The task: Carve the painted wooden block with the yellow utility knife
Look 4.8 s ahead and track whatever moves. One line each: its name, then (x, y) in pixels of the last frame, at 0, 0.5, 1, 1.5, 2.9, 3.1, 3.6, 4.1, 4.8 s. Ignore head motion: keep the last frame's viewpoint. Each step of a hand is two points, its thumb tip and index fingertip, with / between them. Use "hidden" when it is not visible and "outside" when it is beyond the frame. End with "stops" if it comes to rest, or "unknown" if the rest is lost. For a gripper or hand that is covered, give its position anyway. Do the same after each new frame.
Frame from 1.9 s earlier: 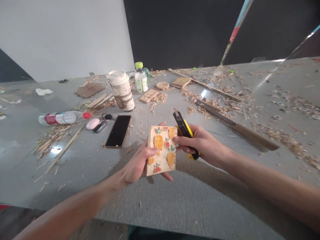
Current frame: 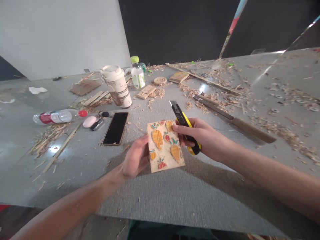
painted wooden block: (166, 146) (166, 143) (166, 142) (167, 142) (157, 132) (154, 130) (153, 131) (155, 132) (158, 134)
yellow utility knife: (186, 129) (187, 127) (187, 127) (187, 126) (195, 111) (186, 129) (178, 147) (177, 148) (177, 150)
left hand: (149, 134)/(167, 130) (148, 132)/(165, 129) (148, 132)/(166, 127) (149, 131)/(165, 127) (164, 147)/(157, 125) (166, 150)/(154, 128) (171, 156)/(155, 129) (170, 157)/(158, 130) (172, 158)/(162, 132)
right hand: (171, 127)/(179, 137) (171, 126)/(178, 133) (171, 125)/(179, 132) (172, 125)/(179, 132) (183, 110)/(189, 122) (181, 124)/(200, 136) (173, 140)/(192, 150) (172, 140)/(188, 151) (171, 142)/(188, 152)

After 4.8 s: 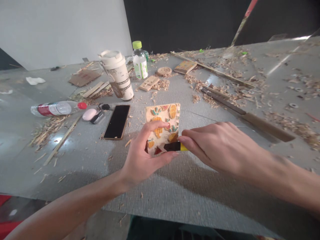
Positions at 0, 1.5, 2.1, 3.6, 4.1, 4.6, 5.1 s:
painted wooden block: (163, 129) (163, 128) (161, 126) (158, 124) (155, 120) (153, 120) (147, 118)
yellow utility knife: (184, 147) (182, 146) (179, 142) (183, 136) (185, 135) (184, 137) (183, 141)
left hand: (179, 156)/(168, 127) (176, 152)/(168, 127) (177, 147)/(162, 124) (173, 146)/(158, 122) (170, 142)/(156, 119) (169, 143)/(152, 117) (171, 146)/(150, 117)
right hand: (178, 139)/(195, 150) (180, 140)/(190, 147) (177, 140)/(188, 143) (182, 129)/(193, 139) (183, 127)/(196, 138) (183, 129)/(198, 143) (180, 132)/(197, 147)

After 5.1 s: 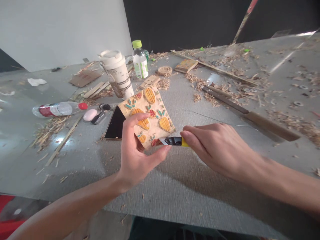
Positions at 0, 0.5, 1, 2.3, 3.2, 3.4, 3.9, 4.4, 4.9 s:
left hand: (172, 147)/(150, 117) (176, 151)/(150, 117) (175, 151)/(147, 119) (173, 143)/(146, 123) (175, 147)/(147, 124) (174, 146)/(147, 123) stops

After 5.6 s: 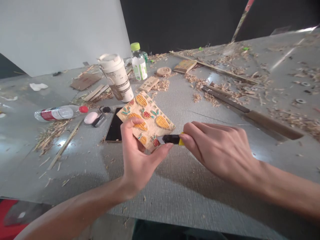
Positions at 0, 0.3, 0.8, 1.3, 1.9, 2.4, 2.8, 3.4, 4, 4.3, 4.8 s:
painted wooden block: (146, 122) (144, 123) (142, 121) (141, 122) (140, 120) (140, 121) (148, 115) (172, 137) (168, 138) (170, 139) (171, 139)
yellow utility knife: (181, 140) (188, 133) (183, 143) (182, 146) (181, 147) (185, 146) (209, 125) (204, 127) (199, 143) (196, 145) (196, 146)
left hand: (175, 144)/(144, 124) (170, 144)/(144, 125) (172, 148)/(142, 127) (176, 152)/(142, 129) (177, 150)/(142, 130) (177, 146)/(144, 132) (160, 131)/(139, 113) (187, 152)/(175, 121) (178, 143)/(169, 131) (183, 148)/(170, 134) (190, 149)/(169, 138)
right hand: (181, 135)/(193, 142) (185, 124)/(202, 142) (179, 133)/(195, 150) (177, 136)/(194, 153) (177, 136)/(193, 153) (181, 137)/(195, 156) (205, 116)/(210, 138) (186, 134)/(196, 145) (194, 133)/(207, 145) (194, 135)/(204, 147) (193, 136)/(206, 149)

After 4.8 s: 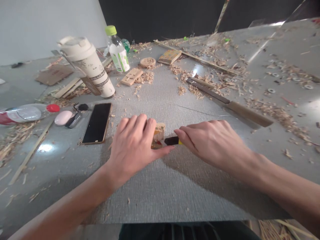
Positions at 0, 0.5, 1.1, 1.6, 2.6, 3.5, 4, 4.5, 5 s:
yellow utility knife: (179, 141) (177, 140) (173, 139) (171, 138) (176, 144) (175, 146) (169, 141) (169, 137) (175, 142)
left hand: (174, 145)/(152, 135) (175, 145)/(152, 135) (173, 142)/(148, 135) (173, 141)/(147, 133) (176, 151)/(147, 137) (176, 149)/(149, 139) (170, 144)/(145, 139) (168, 143)/(144, 138) (172, 148)/(147, 135)
right hand: (177, 131)/(190, 143) (174, 131)/(190, 145) (173, 131)/(186, 144) (173, 129)/(183, 139) (174, 132)/(193, 147) (172, 134)/(191, 150) (170, 132)/(182, 143) (172, 127)/(183, 138) (173, 131)/(191, 145)

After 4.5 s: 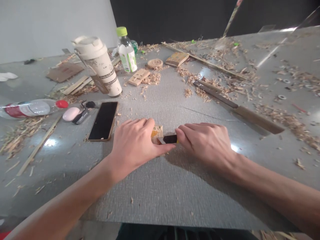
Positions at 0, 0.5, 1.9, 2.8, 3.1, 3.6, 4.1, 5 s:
painted wooden block: (154, 135) (157, 136) (165, 138) (160, 135) (156, 139) (146, 146) (154, 127) (154, 127)
yellow utility knife: (175, 139) (181, 144) (178, 146) (175, 140) (190, 123) (186, 121) (195, 122) (195, 122)
left hand: (174, 145)/(150, 138) (179, 150)/(153, 135) (177, 147)/(156, 138) (171, 144)/(154, 139) (171, 152)/(151, 140) (155, 134)/(152, 128) (155, 126)/(154, 119) (156, 151)/(160, 125)
right hand: (179, 128)/(189, 141) (179, 132)/(197, 148) (181, 135)/(194, 151) (179, 131)/(187, 141) (191, 115)/(200, 130) (187, 118)/(186, 119) (224, 86)/(221, 90) unknown

